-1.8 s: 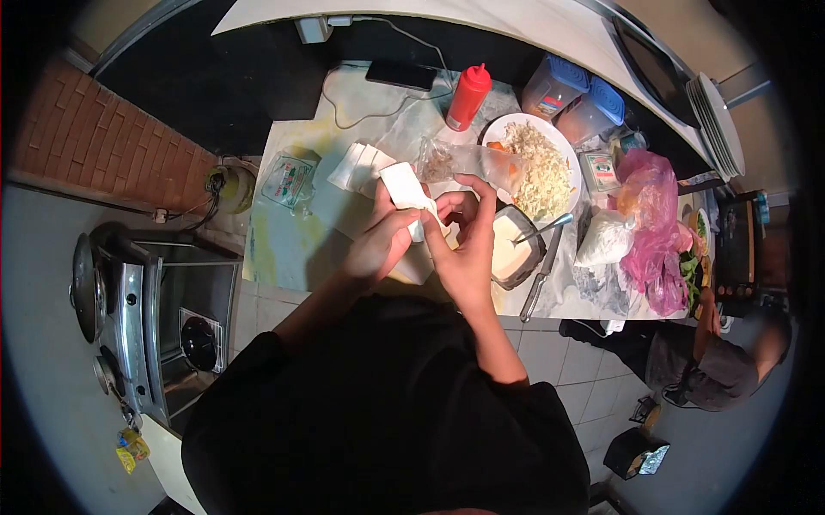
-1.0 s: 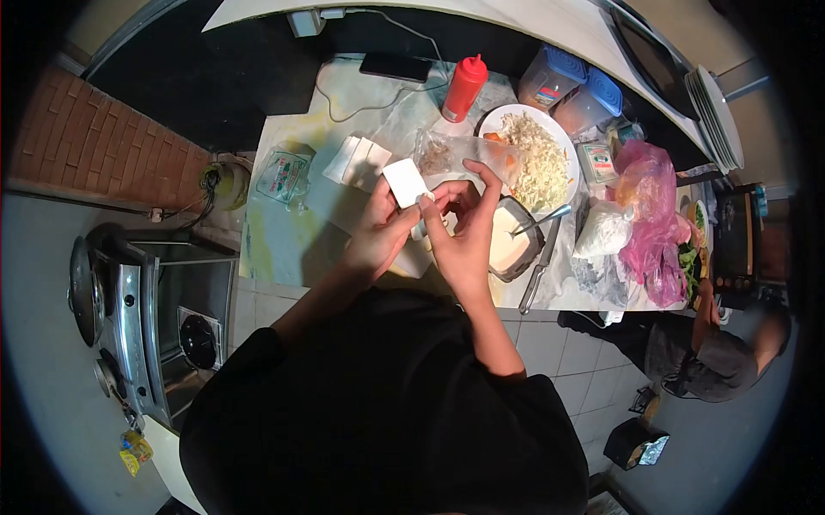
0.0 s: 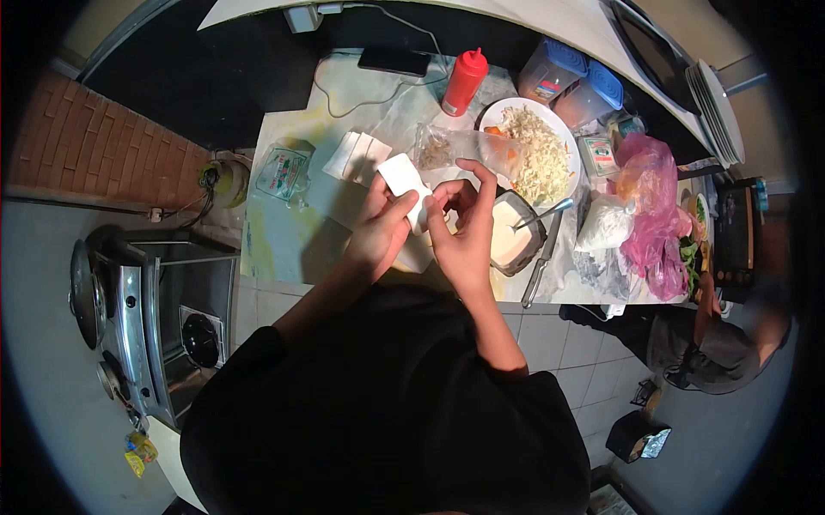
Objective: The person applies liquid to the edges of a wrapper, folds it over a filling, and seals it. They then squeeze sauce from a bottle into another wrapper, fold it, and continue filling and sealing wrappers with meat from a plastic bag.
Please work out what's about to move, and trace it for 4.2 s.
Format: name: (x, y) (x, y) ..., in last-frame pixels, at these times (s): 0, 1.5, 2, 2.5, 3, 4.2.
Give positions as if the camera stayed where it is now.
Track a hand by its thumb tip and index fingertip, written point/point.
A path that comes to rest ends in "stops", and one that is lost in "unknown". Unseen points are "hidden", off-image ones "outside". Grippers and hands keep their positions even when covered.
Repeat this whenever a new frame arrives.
filled white dough wrapper: (406, 184) (422, 252) (428, 249) (431, 224) (426, 220) (419, 214)
left hand: (409, 194)/(408, 162) (406, 291)/(440, 267) (412, 290)/(438, 249) (445, 254)/(443, 214) (435, 249)/(436, 201) (408, 192)/(426, 197)
right hand: (429, 202)/(459, 163) (492, 244)/(496, 231) (493, 241)/(496, 235) (496, 239)/(499, 236) (496, 241)/(497, 239) (508, 232)/(500, 236)

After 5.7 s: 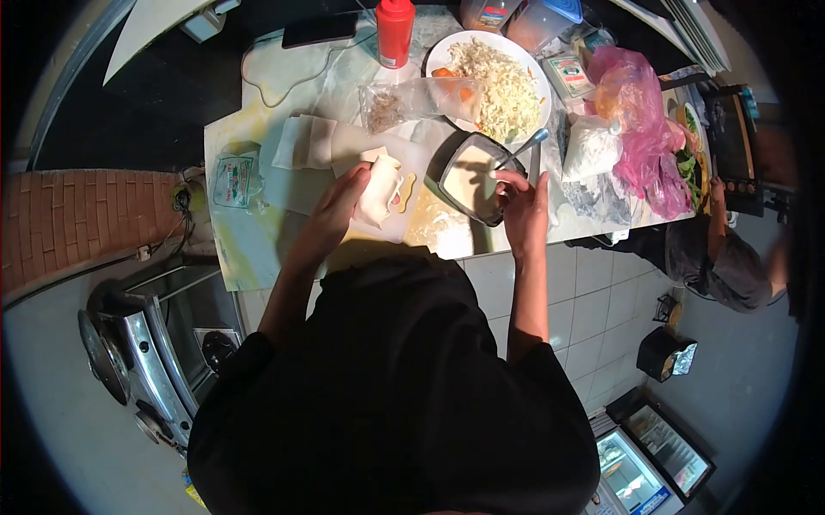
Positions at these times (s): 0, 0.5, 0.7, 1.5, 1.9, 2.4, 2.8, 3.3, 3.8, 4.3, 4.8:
filled white dough wrapper: (378, 189) (388, 197) (392, 201) (404, 218) (402, 223) (410, 213) (406, 210) (407, 212) (407, 214) (404, 227) (409, 234)
left hand: (357, 177)/(366, 168) (370, 186)/(376, 178) (373, 195)/(377, 178) (379, 220)/(393, 196) (386, 212)/(402, 193) (405, 209)/(411, 190) (409, 219)/(416, 186) (409, 214)/(418, 185) (409, 217)/(412, 191) (410, 231)/(418, 203) (405, 236)/(422, 210)
right hand: (548, 174)/(494, 179) (538, 170)/(499, 179) (547, 170)/(491, 177) (500, 250)/(439, 198) (450, 274)/(430, 204) (495, 193)/(439, 200) (480, 197)/(430, 198) (483, 198)/(434, 205) (472, 221)/(435, 211) (446, 263)/(433, 216) (473, 268)/(441, 215)

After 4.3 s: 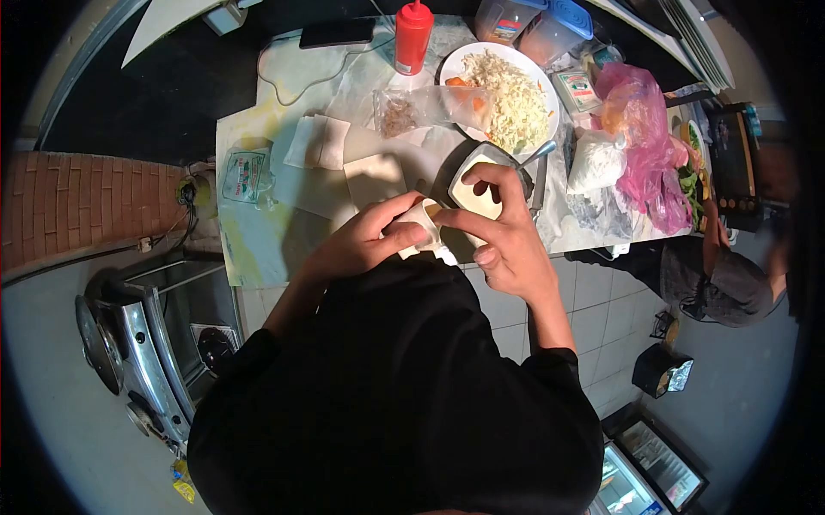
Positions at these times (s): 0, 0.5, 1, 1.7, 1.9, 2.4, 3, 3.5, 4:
filled white dough wrapper: (418, 227) (423, 233) (416, 239) (402, 245) (402, 242) (404, 240) (403, 232) (408, 227) (408, 213)
left hand: (422, 231)/(430, 205) (418, 235)/(434, 213) (386, 213)/(429, 228) (366, 191)/(432, 255) (363, 189)/(427, 250) (370, 187)/(425, 249) (367, 181)/(425, 235) (356, 179)/(429, 227) (380, 223)/(419, 188)
right hand: (461, 260)/(447, 217) (489, 264)/(455, 216) (469, 277)/(444, 215) (494, 194)/(490, 167) (507, 205)/(486, 184) (496, 204)/(479, 188) (521, 200)/(502, 181) (491, 227)/(462, 211) (450, 220)/(428, 197)

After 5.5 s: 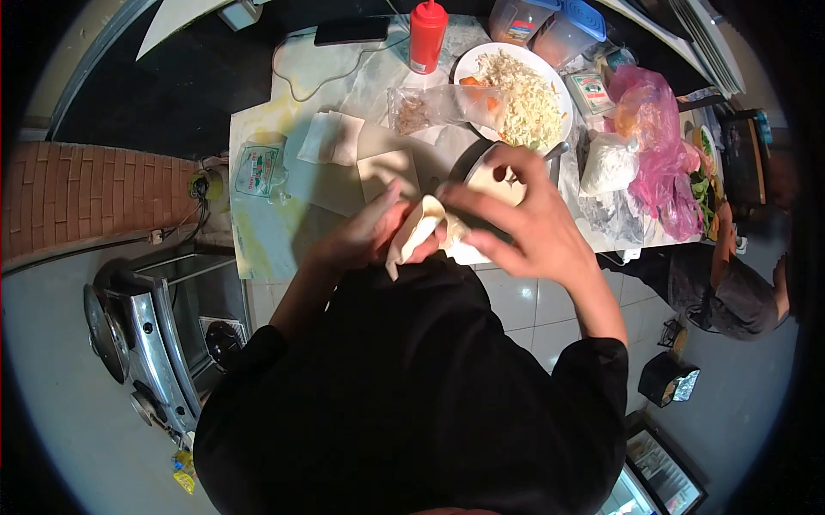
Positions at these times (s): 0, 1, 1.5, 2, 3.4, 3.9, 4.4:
filled white dough wrapper: (416, 230) (426, 196) (423, 198) (421, 200) (414, 206) (418, 218) (419, 222)
left hand: (392, 171)/(451, 224) (418, 181)/(425, 166) (411, 183)/(421, 177) (415, 185)/(421, 178) (405, 181)/(417, 175) (406, 183)/(421, 174) (413, 186)/(432, 180)
right hand: (465, 245)/(459, 203) (440, 188)/(471, 144) (436, 184)/(468, 139) (429, 185)/(461, 137) (421, 188)/(452, 135) (455, 183)/(465, 138) (452, 182)/(452, 140)

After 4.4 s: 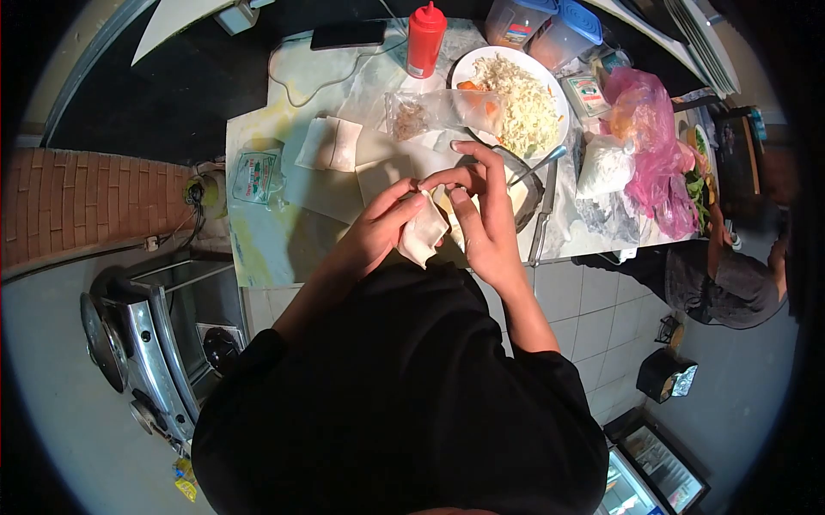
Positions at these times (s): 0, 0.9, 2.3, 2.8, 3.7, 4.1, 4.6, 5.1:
filled white dough wrapper: (423, 229) (423, 232) (401, 217) (398, 215) (417, 240) (444, 249) (480, 319) (484, 373)
left hand: (416, 193)/(435, 187) (416, 196)/(436, 187) (390, 181)/(408, 181) (389, 180)/(405, 182) (409, 206)/(421, 209) (438, 213)/(453, 211) (473, 283)/(486, 275) (486, 360)/(497, 342)
right hand: (456, 190)/(456, 148) (462, 202)/(460, 161) (554, 217)/(554, 188) (608, 211)/(586, 187) (478, 255)/(489, 220) (492, 258)/(520, 226) (497, 320)/(555, 284) (499, 356)/(549, 323)

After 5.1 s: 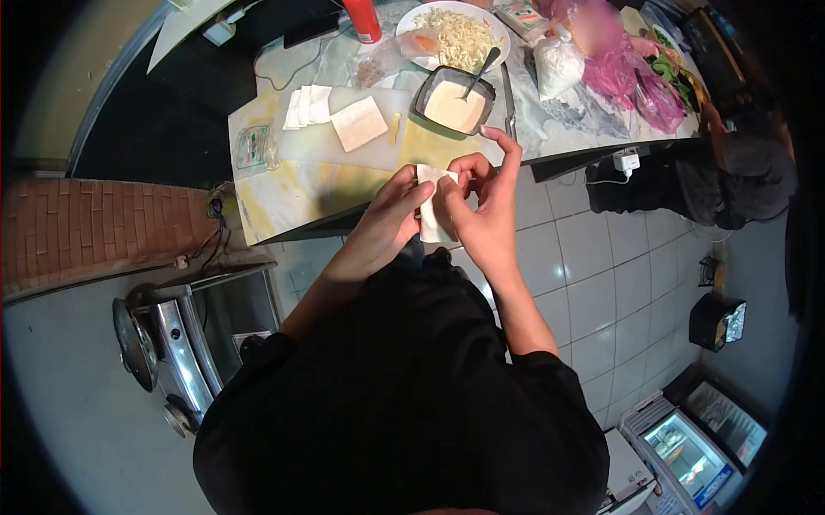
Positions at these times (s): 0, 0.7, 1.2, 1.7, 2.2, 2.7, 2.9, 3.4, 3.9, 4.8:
filled white dough wrapper: (436, 206) (339, 129) (324, 114) (320, 102) (363, 95) (373, 86) (368, 89) (360, 92) (365, 90) (297, 124)
left hand: (426, 181)/(442, 173) (320, 98)/(351, 105) (310, 107)/(334, 96) (320, 114)/(322, 82) (361, 101)/(375, 82) (377, 86)/(389, 70) (373, 88)/(384, 71) (360, 91)/(373, 73) (362, 86)/(371, 70) (289, 107)/(302, 104)
right hand: (444, 181)/(480, 132) (450, 170)/(467, 193) (422, 163)/(444, 151) (335, 112)/(362, 77) (380, 102)/(406, 66) (385, 90)/(412, 57) (383, 89)/(409, 58) (380, 95)/(397, 63) (406, 102)/(420, 73) (343, 127)/(343, 111)

